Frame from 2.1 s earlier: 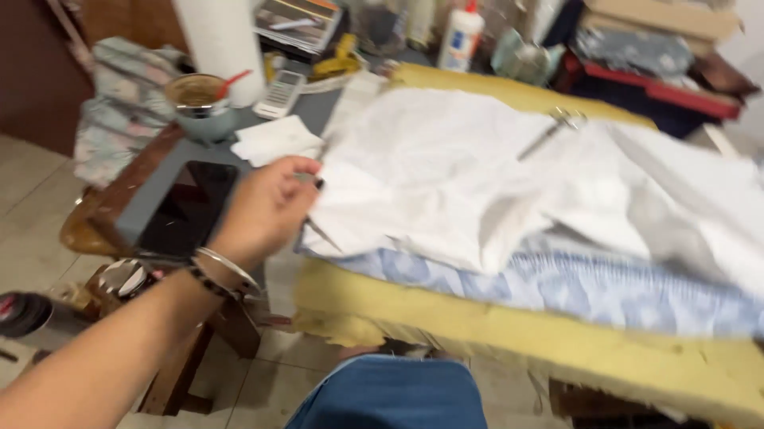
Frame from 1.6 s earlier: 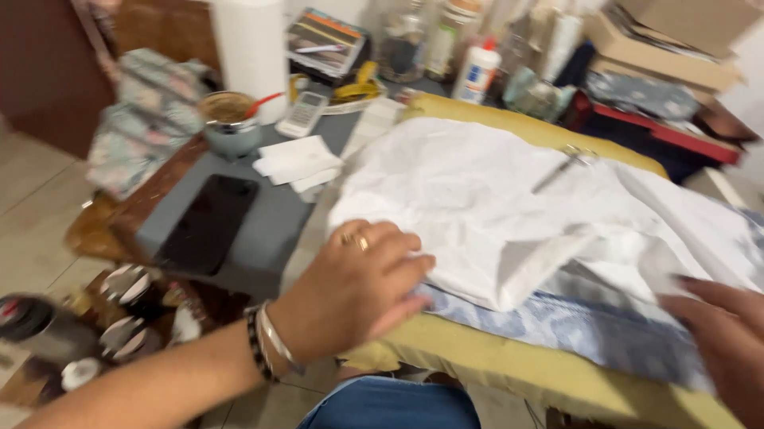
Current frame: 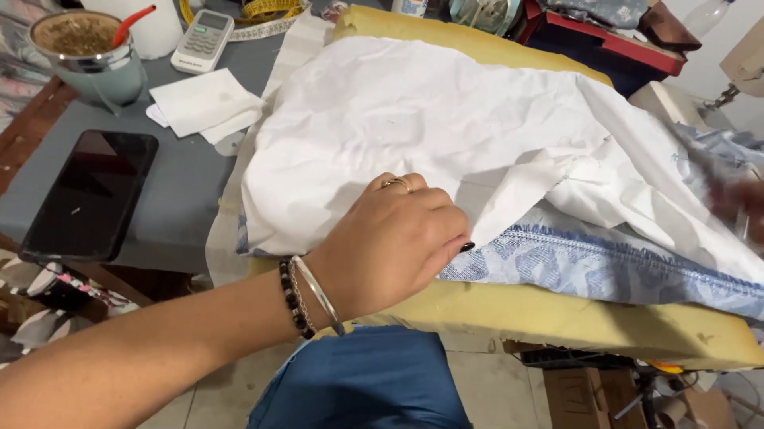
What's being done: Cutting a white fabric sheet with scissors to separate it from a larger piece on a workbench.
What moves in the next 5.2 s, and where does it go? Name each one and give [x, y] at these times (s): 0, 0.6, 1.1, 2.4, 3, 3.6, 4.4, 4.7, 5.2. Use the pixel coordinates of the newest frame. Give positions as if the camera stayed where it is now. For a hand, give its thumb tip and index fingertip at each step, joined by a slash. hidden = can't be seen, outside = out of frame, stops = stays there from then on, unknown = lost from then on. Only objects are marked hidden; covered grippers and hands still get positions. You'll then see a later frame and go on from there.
white fabric sheet: [466, 143] [475, 154] [485, 150] [510, 171] [481, 155] [475, 150] [470, 149] [475, 147] [482, 148]
metal scissors: hidden [577, 305] [570, 308] [602, 326] [576, 319] [584, 314] [563, 306] [557, 331] [478, 357]
left hand: [464, 240]/[448, 247] [471, 245]/[463, 252] [476, 252]/[461, 258] [516, 278]/[524, 267] [474, 259]/[437, 254] [474, 228]/[456, 232] [471, 227]/[461, 234] [463, 259]/[442, 243] [453, 226]/[440, 234]
right hand: [710, 251]/[689, 232] [616, 343]/[615, 313] [606, 345]/[603, 325] [649, 323]/[598, 287] [585, 385]/[594, 321] [599, 376]/[597, 320] [576, 358]/[583, 322] [579, 333]/[568, 293] [489, 383]/[473, 310]

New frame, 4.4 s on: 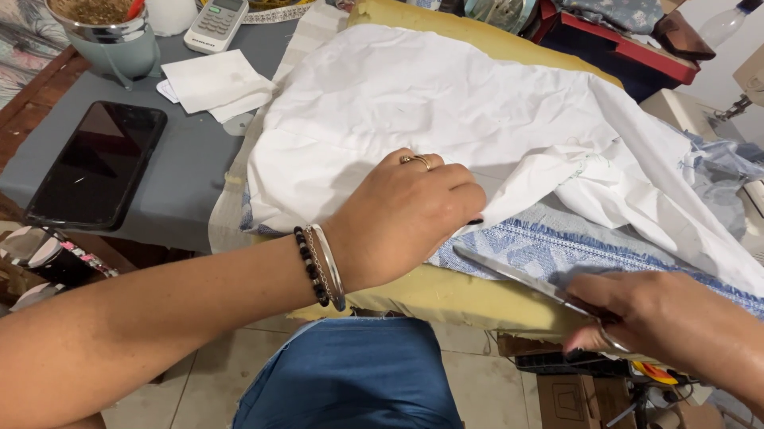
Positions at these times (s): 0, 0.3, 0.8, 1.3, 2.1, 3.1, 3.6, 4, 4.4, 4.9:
blue patterned fabric: [573, 250] [573, 250] [573, 250] [573, 250] [573, 250] [573, 250] [573, 250] [521, 249] [479, 257] [479, 257]
metal scissors: [555, 294] [546, 314] [465, 332] [558, 295] [541, 280] [538, 279] [544, 298] [487, 301] [524, 289] [531, 290]
left hand: [469, 211]/[459, 217] [459, 241]/[439, 226] [451, 209]/[438, 217] [453, 219]/[440, 226] [454, 219]/[450, 223] [450, 218]/[443, 223] [448, 213]/[444, 216] [448, 174]/[441, 189] [434, 215]/[427, 179] [406, 193]/[393, 197]
right hand: [566, 350]/[575, 315] [570, 324]/[562, 283] [478, 365]/[466, 294] [571, 358]/[584, 309] [549, 334]/[568, 302] [544, 329]/[580, 300] [551, 344]/[553, 292] [504, 302]/[478, 277] [527, 326]/[520, 291] [543, 354]/[570, 304]

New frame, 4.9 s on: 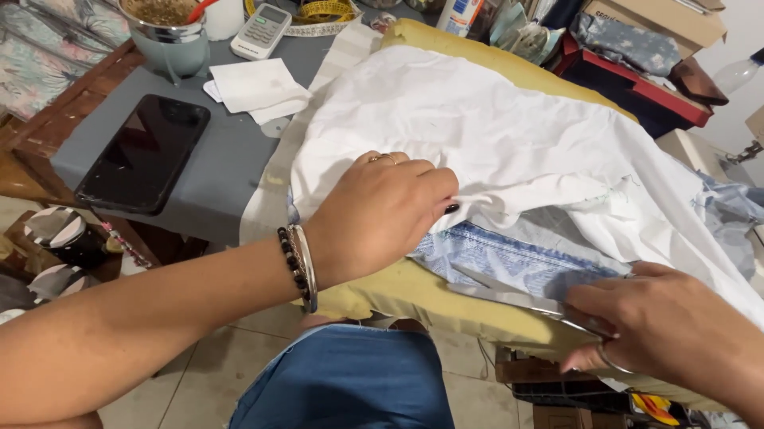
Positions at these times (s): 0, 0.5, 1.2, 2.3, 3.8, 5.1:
white fabric sheet: [501, 149] [506, 154] [508, 155] [506, 154] [494, 157] [480, 166]
metal scissors: [549, 307] [536, 286] [542, 300] [534, 284] [481, 304] [499, 268]
left hand: [444, 201]/[430, 204] [444, 211]/[430, 212] [451, 211]/[438, 206] [427, 221]/[415, 208] [432, 211]/[408, 207] [384, 191]/[365, 196]
right hand: [559, 371]/[587, 324] [548, 349]/[591, 313] [545, 357]/[545, 288] [537, 353]/[556, 302] [494, 348]/[463, 261] [514, 335]/[547, 291]

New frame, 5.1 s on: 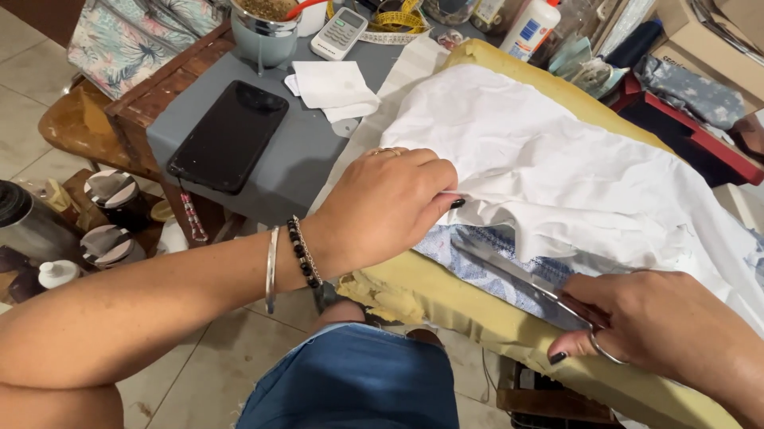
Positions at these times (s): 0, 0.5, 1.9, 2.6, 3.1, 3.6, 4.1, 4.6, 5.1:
white fabric sheet: [555, 185] [558, 182] [550, 177] [541, 180] [542, 182] [551, 181] [547, 187] [535, 183] [533, 181]
metal scissors: [543, 288] [534, 284] [501, 287] [491, 274] [462, 297] [453, 300] [458, 295] [494, 250] [492, 258]
left hand: [453, 196]/[433, 198] [451, 197]/[433, 197] [416, 195]/[409, 194] [423, 196]/[404, 213] [405, 206]/[398, 210] [388, 148]/[377, 160] [387, 173]/[351, 192] [375, 189]/[345, 206] [389, 188]/[366, 204]
right hand: [552, 356]/[590, 317] [539, 340]/[577, 313] [501, 353]/[548, 313] [500, 325]/[541, 303] [471, 338]/[442, 255] [470, 349]/[439, 272] [470, 346]/[443, 265] [503, 324]/[534, 277] [498, 322]/[546, 284]

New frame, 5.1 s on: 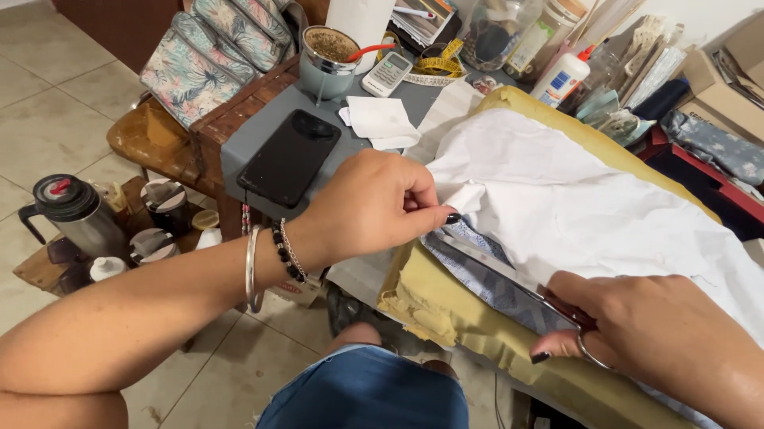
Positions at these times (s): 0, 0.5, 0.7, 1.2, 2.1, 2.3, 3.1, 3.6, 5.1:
white fabric sheet: [585, 217] [568, 218] [592, 203] [650, 238] [604, 233] [600, 232] [597, 229] [658, 230] [631, 236]
blue patterned fabric: [501, 286] [522, 302] [527, 309] [539, 306] [524, 310] [522, 313] [535, 319] [537, 299] [607, 368]
metal scissors: [531, 288] [624, 321] [445, 211] [508, 179] [560, 314] [552, 311] [588, 291] [499, 178] [496, 193]
left hand: [448, 213]/[425, 226] [433, 245]/[384, 240] [432, 238]/[380, 259] [444, 246]/[423, 266] [450, 249]/[429, 267] [441, 247]/[427, 270] [447, 263]/[431, 264] [442, 253]/[429, 267] [430, 215]/[437, 197]
right hand: [535, 351]/[584, 317] [586, 363]/[570, 308] [474, 249]/[454, 197] [498, 197]/[509, 197] [567, 393]/[623, 362] [563, 388]/[619, 358] [582, 373]/[578, 314] [499, 180]/[516, 171] [471, 247]/[510, 189]

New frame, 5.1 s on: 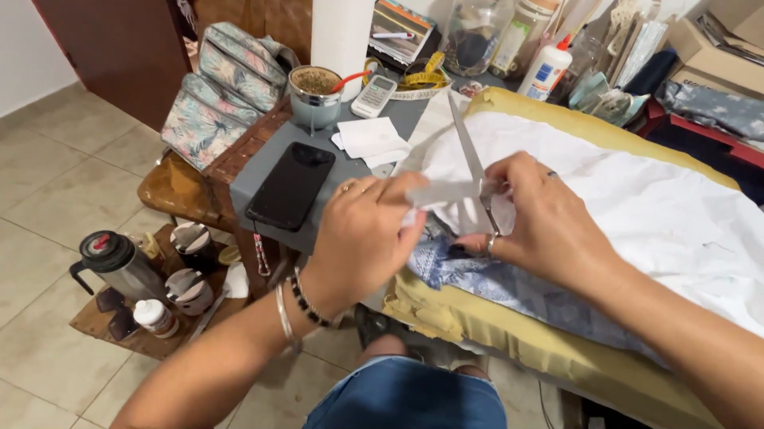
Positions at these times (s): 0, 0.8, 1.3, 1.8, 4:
white fabric sheet: [609, 209] [619, 214] [594, 244] [618, 249] [577, 220]
metal scissors: [481, 188] outside outside hidden [513, 26]
left hand: [418, 217]/[418, 199] [364, 234]/[385, 215] [284, 251]/[314, 216] [375, 256]/[404, 246] outside
right hand: [466, 242]/[493, 182] outside outside unknown

